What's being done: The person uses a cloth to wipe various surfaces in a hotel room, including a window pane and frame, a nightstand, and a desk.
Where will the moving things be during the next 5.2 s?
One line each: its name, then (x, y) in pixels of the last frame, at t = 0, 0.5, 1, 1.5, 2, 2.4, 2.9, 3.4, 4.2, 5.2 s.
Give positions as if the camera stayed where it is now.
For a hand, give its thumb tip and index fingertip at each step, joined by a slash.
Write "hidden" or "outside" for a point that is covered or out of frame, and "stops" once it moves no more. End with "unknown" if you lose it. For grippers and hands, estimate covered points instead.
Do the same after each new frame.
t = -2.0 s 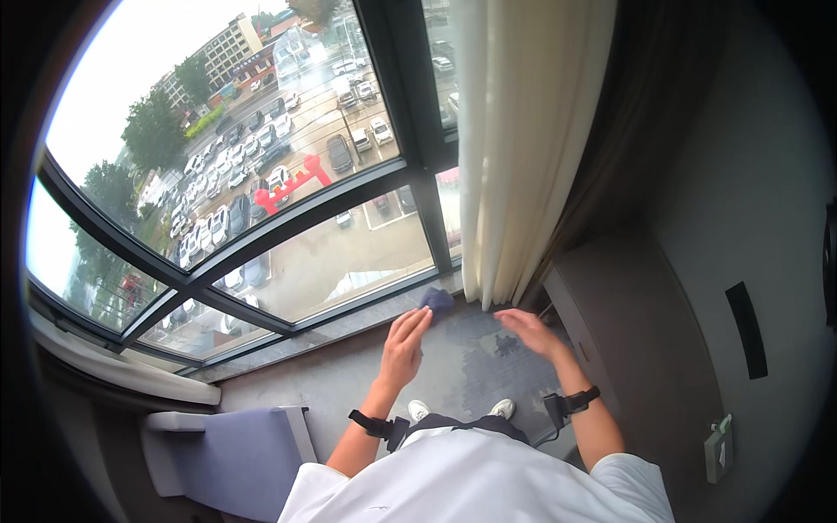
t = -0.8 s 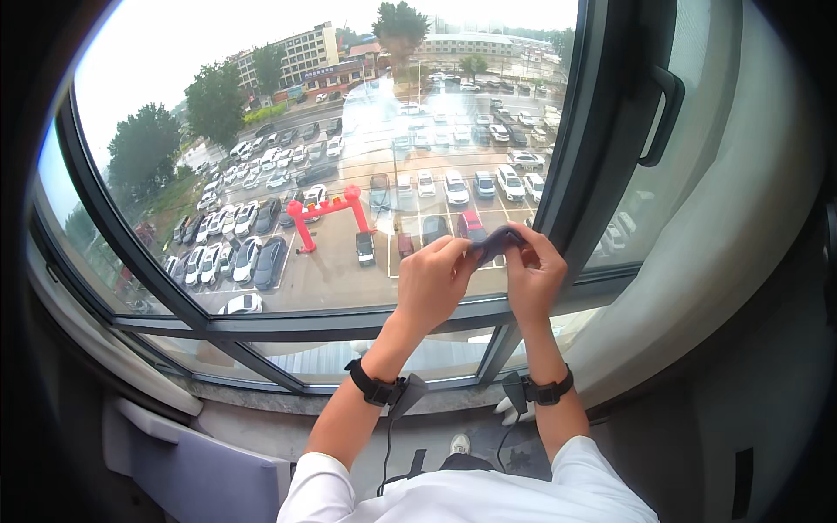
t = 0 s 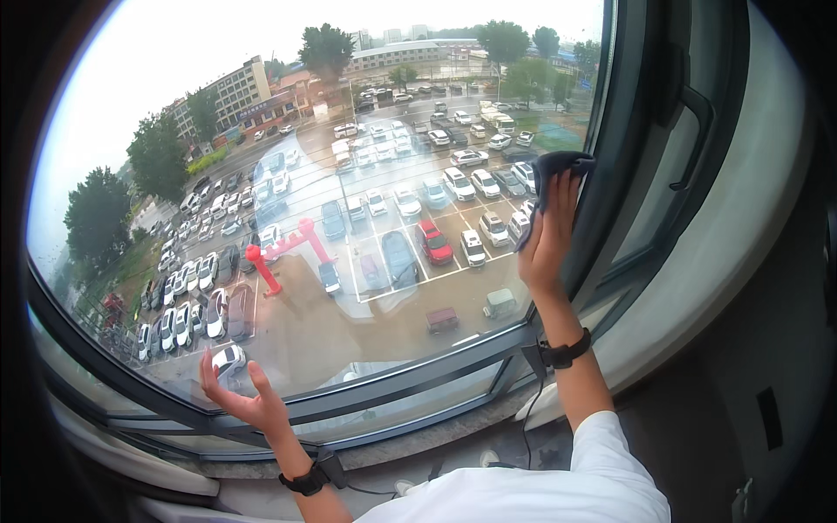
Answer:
blue-gray cloth: (552, 180) (546, 43) (432, 279) (401, 137) outside (351, 195) (354, 374) (355, 377) (161, 142) (124, 216)
right hand: (539, 211)/(550, 178) outside (435, 301)/(420, 288) (415, 176)/(385, 160) outside (366, 241)/(336, 211) (367, 384)/(352, 382) (359, 390)/(349, 387) (145, 76)/(120, 58) (138, 201)/(103, 201)

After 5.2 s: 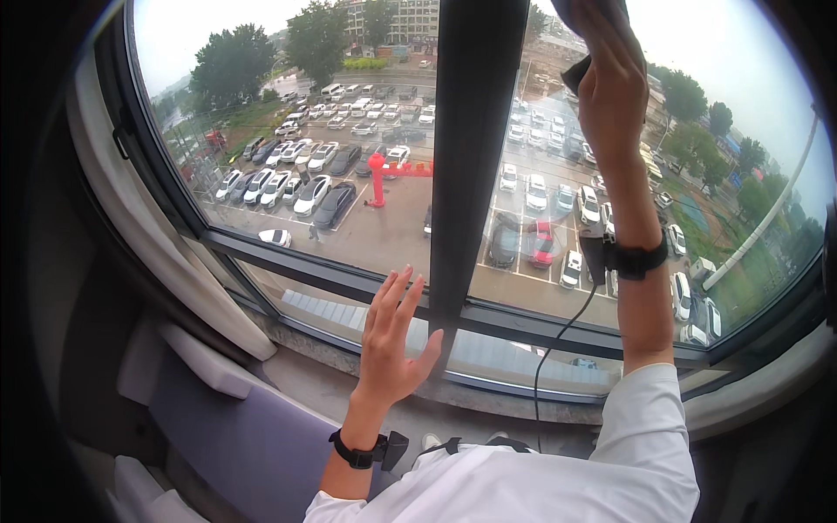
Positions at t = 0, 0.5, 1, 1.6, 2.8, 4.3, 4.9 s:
blue-gray cloth: (575, 46) (504, 271) (472, 313) (346, 367) (368, 326) (369, 276) (431, 193)
left hand: (433, 331)/(418, 279) (420, 342)/(407, 308) (444, 350)/(424, 323) (325, 354)/(333, 364) (366, 322)/(360, 316) (334, 296)/(330, 299) (334, 310)/(329, 313)
right hand: (603, 54)/(573, 13) (520, 296)/(512, 284) (492, 339)/(483, 332) (371, 382)/(361, 382) (378, 337)/(374, 320) (391, 271)/(393, 263) (447, 178)/(473, 165)

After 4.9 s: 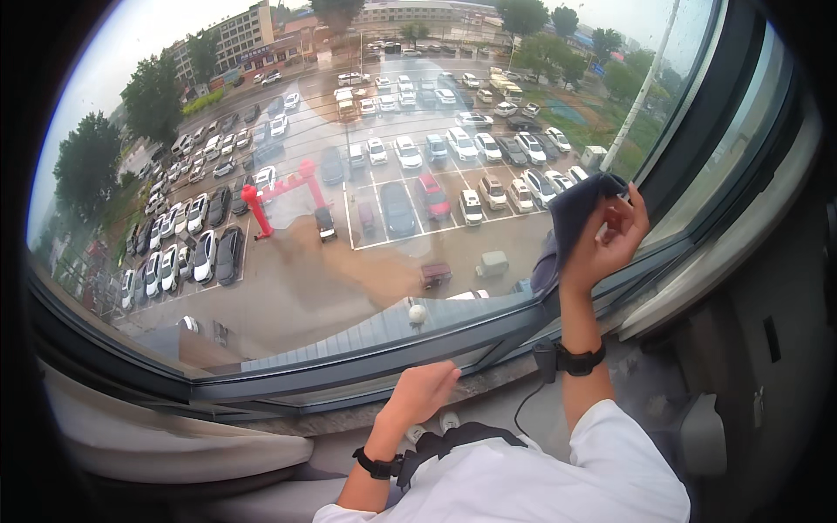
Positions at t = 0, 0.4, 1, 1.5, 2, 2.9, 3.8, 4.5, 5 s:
blue-gray cloth: (575, 218) (533, 202) (611, 80) (451, 233) outside (278, 304) (190, 345) (102, 296) (145, 204)
left hand: (457, 375)/(446, 381) (460, 375)/(449, 379) (337, 354)/(339, 370) (264, 347)/(267, 367) (152, 349)/(155, 359) (165, 379)/(139, 348) (266, 409)/(248, 392) (253, 407)/(244, 396) (296, 404)/(281, 385)
right hand: (595, 201)/(624, 189) (531, 231)/(532, 201) (609, 128)/(617, 90) (453, 253)/(440, 236) (493, 28)/outside (283, 318)/(265, 313) (204, 358)/(190, 355) (119, 325)/(105, 314) (160, 235)/(141, 207)

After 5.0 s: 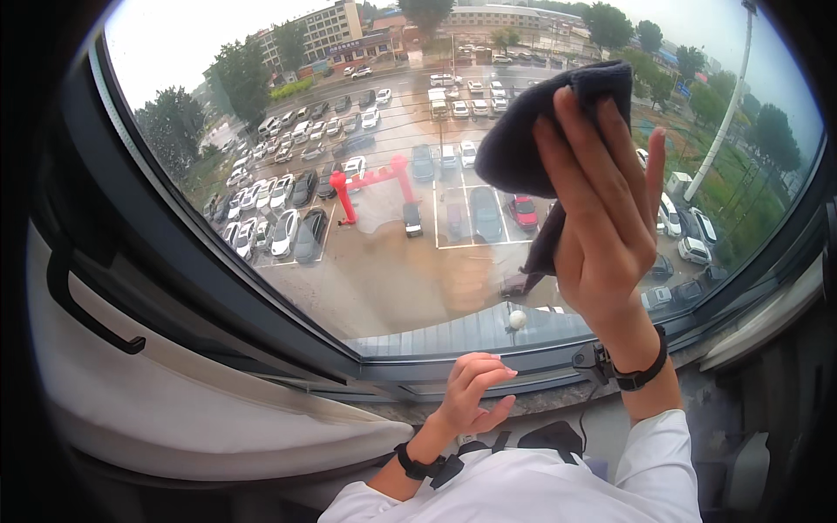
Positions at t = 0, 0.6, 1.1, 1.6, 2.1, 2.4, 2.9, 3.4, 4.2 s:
blue-gray cloth: (547, 136) (768, 229) (743, 257) (577, 296) (399, 317) (483, 343) (625, 344) (695, 394) (729, 419)
left hand: (513, 393)/(511, 372) (586, 396)/(590, 369) (606, 378)/(605, 364) (560, 380)/(555, 368) (484, 394)/(472, 383) (498, 388)/(491, 376) (603, 371)/(596, 344) (692, 388)/(689, 386) (736, 415)/(735, 414)
right hand: (559, 181)/(541, 137) (778, 226)/(781, 201) (742, 266)/(746, 245) (564, 321)/(559, 303) (425, 349)/(407, 335) (505, 362)/(500, 358) (630, 361)/(632, 363) (687, 410)/(688, 410) (719, 424)/(720, 423)

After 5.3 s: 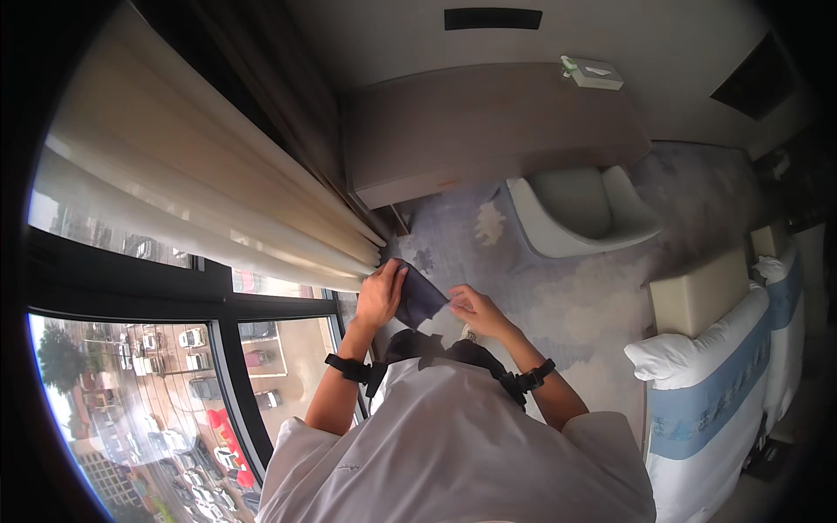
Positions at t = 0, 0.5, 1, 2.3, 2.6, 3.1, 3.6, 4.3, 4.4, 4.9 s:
blue-gray cloth: (418, 297) (373, 225) (374, 183) (382, 178) (380, 178) (374, 110) (394, 124) (399, 169) (400, 157) (401, 104)
left hand: (403, 269)/(399, 267) (384, 208)/(385, 204) (382, 164)/(378, 149) (415, 205)/(389, 177) (415, 204)/(386, 178) (408, 135)/(383, 115) (423, 143)/(396, 119) (440, 194)/(407, 169) unknown
right hand: (453, 308)/(453, 294) (495, 267)/(497, 257) (482, 214)/(486, 188) (460, 172)/(475, 145) (497, 174)/(519, 139) (514, 179)/(535, 144) (508, 172)/(528, 138) (533, 175)/(559, 142) (535, 181)/(561, 147) (542, 181)/(567, 145)

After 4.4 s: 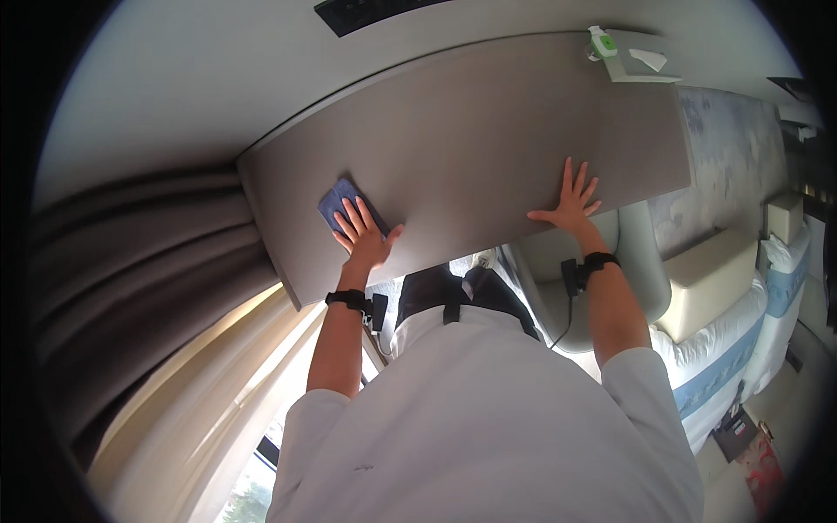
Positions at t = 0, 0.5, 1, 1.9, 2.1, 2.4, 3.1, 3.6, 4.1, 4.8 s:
blue-gray cloth: (348, 202) (332, 120) (388, 232) (379, 129) (377, 107) (436, 202) (404, 127) (436, 74) (472, 197) (497, 189)
right hand: (527, 219)/(568, 161) (536, 223)/(577, 162) (536, 208)/(577, 149) (533, 213)/(572, 151) (533, 210)/(573, 148) (530, 200)/(571, 142) (531, 225)/(569, 164) (526, 229)/(564, 165) (524, 218)/(564, 156) (526, 180)/(558, 143)

